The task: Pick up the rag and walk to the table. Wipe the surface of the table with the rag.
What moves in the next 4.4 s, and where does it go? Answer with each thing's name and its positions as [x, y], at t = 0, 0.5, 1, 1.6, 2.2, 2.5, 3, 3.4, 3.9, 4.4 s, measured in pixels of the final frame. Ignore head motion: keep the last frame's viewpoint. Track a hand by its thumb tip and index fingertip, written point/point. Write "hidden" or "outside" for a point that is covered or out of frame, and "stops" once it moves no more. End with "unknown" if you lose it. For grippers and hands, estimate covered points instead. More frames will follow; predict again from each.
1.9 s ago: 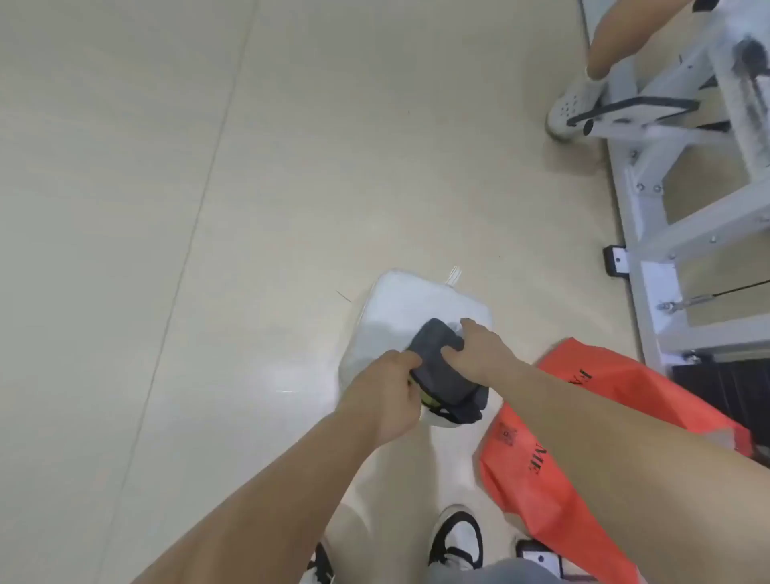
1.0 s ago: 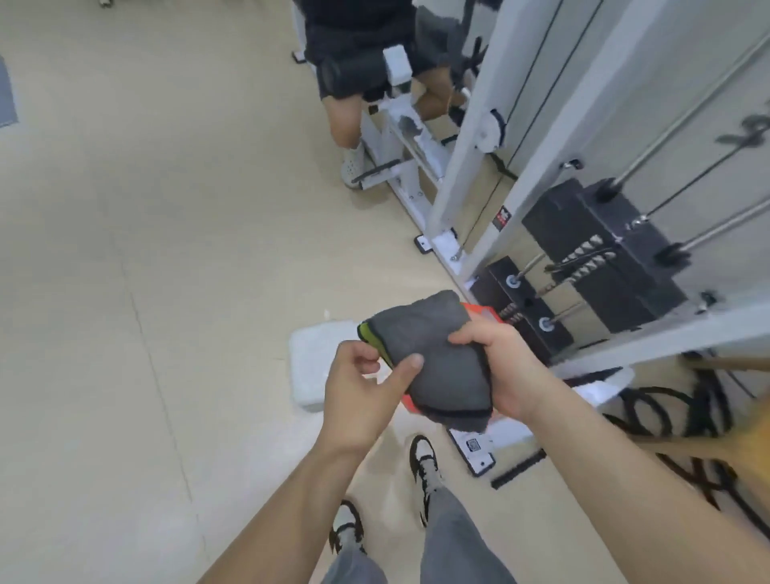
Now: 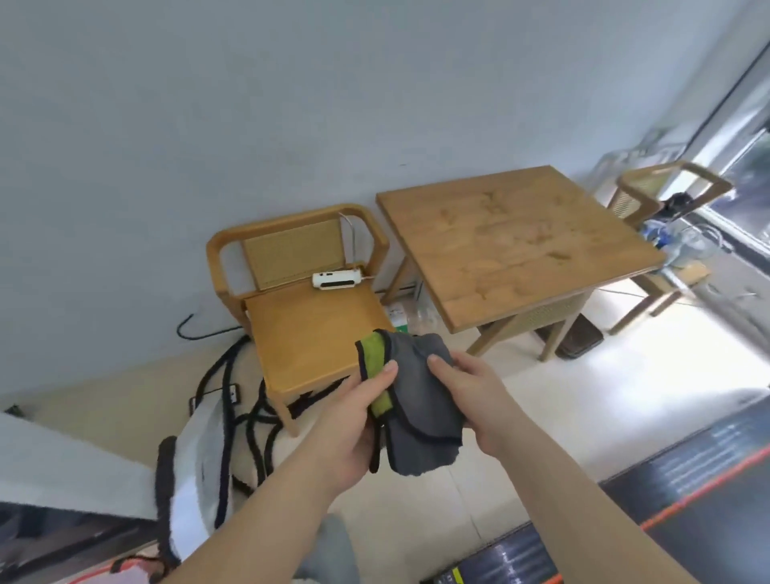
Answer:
dark gray rag with green lining: [414, 401] [443, 288] [454, 248] [461, 275] [484, 301] [451, 275] [482, 285] [500, 273] [528, 271] [497, 251]
left hand: [398, 365]/[402, 358] [451, 269]/[446, 280] [465, 242]/[456, 235] [465, 292]/[463, 272] [479, 325]/[493, 300] [460, 295]/[458, 271] [492, 301]/[492, 277] [503, 289]/[512, 266] [519, 281]/[536, 269] [487, 263]/[502, 247]
right hand: [429, 354]/[421, 354] [474, 273]/[469, 281] [517, 269]/[523, 274] [512, 291]/[519, 279] [516, 291]/[521, 273] [516, 290]/[522, 274] [529, 282]/[534, 266] [540, 287]/[555, 270] [550, 288]/[554, 277] [541, 284]/[553, 270]

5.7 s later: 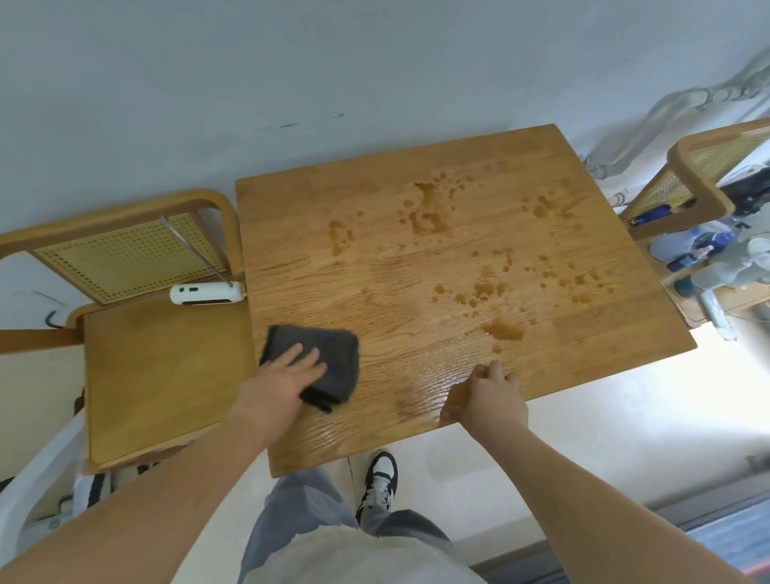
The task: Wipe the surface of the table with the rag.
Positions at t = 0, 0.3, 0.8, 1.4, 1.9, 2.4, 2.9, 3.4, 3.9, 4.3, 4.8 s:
dark gray rag with green lining: [314, 362] [346, 392] [320, 352] [335, 282] [317, 241] [303, 219] [331, 188] [315, 194] [305, 227] [297, 239] [345, 288]
left hand: [293, 386]/[327, 351] [329, 432]/[360, 391] [293, 384]/[328, 355] [307, 300]/[340, 283] [308, 264]/[331, 236] [290, 243]/[311, 215] [330, 211]/[346, 185] [310, 222]/[326, 192] [297, 254]/[318, 224] [297, 267]/[310, 236] [353, 317]/[369, 282]
right hand: [442, 409]/[479, 379] [431, 373]/[452, 344] [373, 343]/[384, 266] [372, 339]/[384, 266] [370, 339]/[383, 265] [365, 313]/[379, 244] [378, 292]/[382, 238] [374, 301]/[382, 238] [363, 310]/[380, 240] [366, 312]/[380, 242] [362, 319]/[369, 267]

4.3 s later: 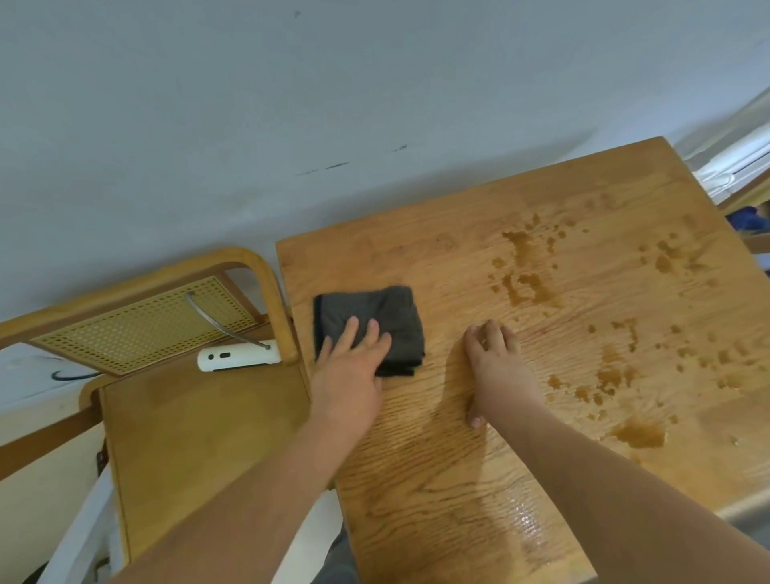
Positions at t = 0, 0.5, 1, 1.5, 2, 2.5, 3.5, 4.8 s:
dark gray rag with green lining: [371, 329] [446, 401] [534, 471] [600, 458] [614, 423] [666, 446] [621, 459] [672, 394]
left hand: [375, 367]/[387, 323] [457, 436]/[473, 388] [556, 522]/[559, 461] [590, 484]/[613, 450] [625, 458]/[627, 417] [671, 484]/[689, 444] [610, 476]/[639, 452] [681, 424]/[694, 387]
right hand: [466, 420]/[473, 322] [479, 451]/[477, 374] [654, 561]/[611, 494] [695, 516]/[716, 472] [700, 504]/[720, 475] [698, 503]/[709, 488] [698, 506]/[711, 480] outside

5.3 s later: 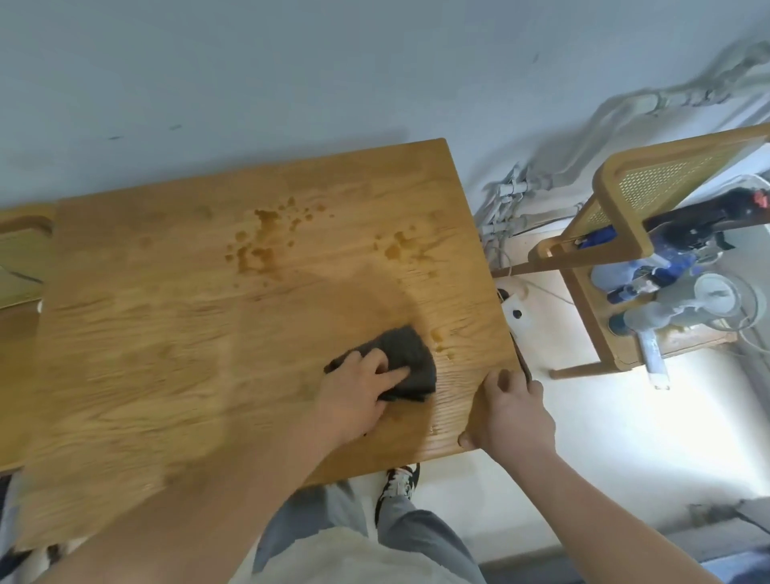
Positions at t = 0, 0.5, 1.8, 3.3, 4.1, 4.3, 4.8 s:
dark gray rag with green lining: [390, 365] [401, 423] [435, 345] [397, 369] [234, 312] [252, 322] [249, 292]
left hand: [387, 387]/[408, 355] [398, 447]/[420, 414] [420, 357]/[450, 344] [399, 398]/[415, 362] [231, 336]/[244, 304] [241, 350]/[256, 323] [227, 316]/[251, 300]
right hand: [459, 442]/[493, 370] [461, 436]/[494, 367] [483, 414]/[509, 343] [468, 382]/[466, 370] [309, 301]/[307, 263] [308, 302]/[309, 248] [308, 304]/[311, 251]

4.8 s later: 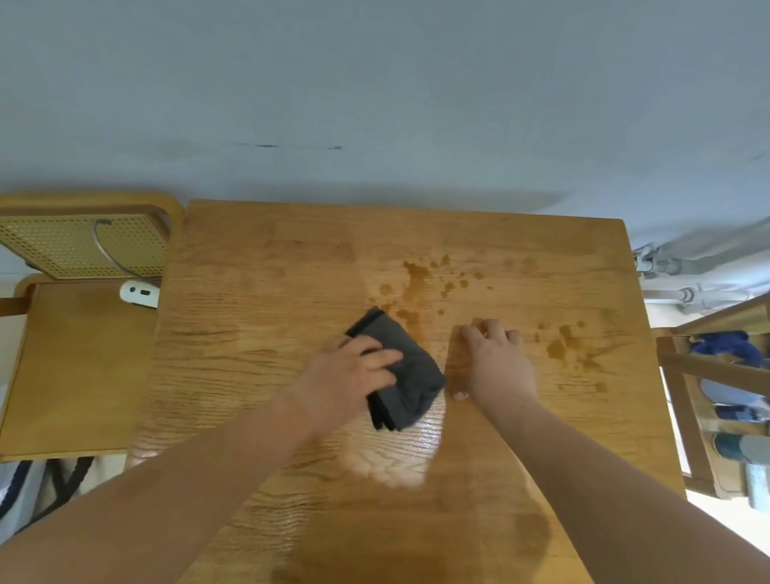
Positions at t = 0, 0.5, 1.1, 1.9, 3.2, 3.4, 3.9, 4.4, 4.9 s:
dark gray rag with green lining: [396, 367] [390, 312] [411, 334] [437, 287] [459, 294] [416, 265] [385, 291] [437, 330] [536, 358]
left hand: [368, 392]/[396, 376] [373, 337]/[392, 316] [406, 367]/[421, 352] [432, 317]/[447, 293] [463, 320]/[468, 296] [422, 287]/[419, 263] [401, 318]/[391, 293] [457, 359]/[448, 333] [552, 381]/[543, 346]
right hand: [457, 395]/[466, 329] [458, 393]/[467, 325] [464, 372]/[479, 310] [469, 362]/[491, 290] [471, 365]/[492, 308] [469, 362]/[495, 286] [469, 368]/[493, 291] [569, 360]/[559, 329] [644, 404]/[651, 389]

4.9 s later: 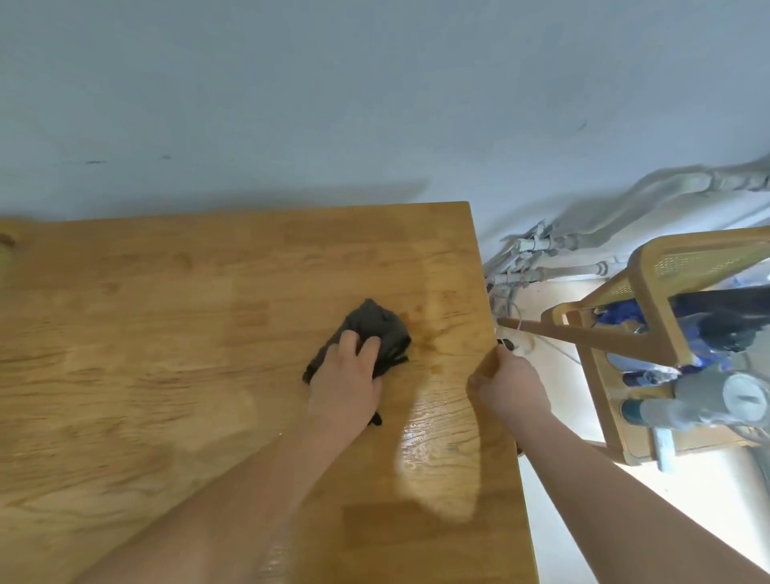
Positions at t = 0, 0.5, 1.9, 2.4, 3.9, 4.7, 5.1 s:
dark gray rag with green lining: [363, 346] [435, 363] [354, 453] [334, 482] [268, 421] [405, 349] [397, 273]
left hand: [378, 367]/[372, 333] [433, 382]/[452, 353] [353, 485]/[367, 442] [346, 521]/[345, 472] [286, 443]/[268, 409] [399, 365]/[419, 340] [399, 296]/[409, 266]
right hand: [476, 380]/[489, 364] [478, 379]/[491, 361] [437, 441]/[442, 412] [490, 540]/[501, 527] [396, 443]/[395, 402] [457, 338]/[477, 279] [455, 332]/[477, 270]

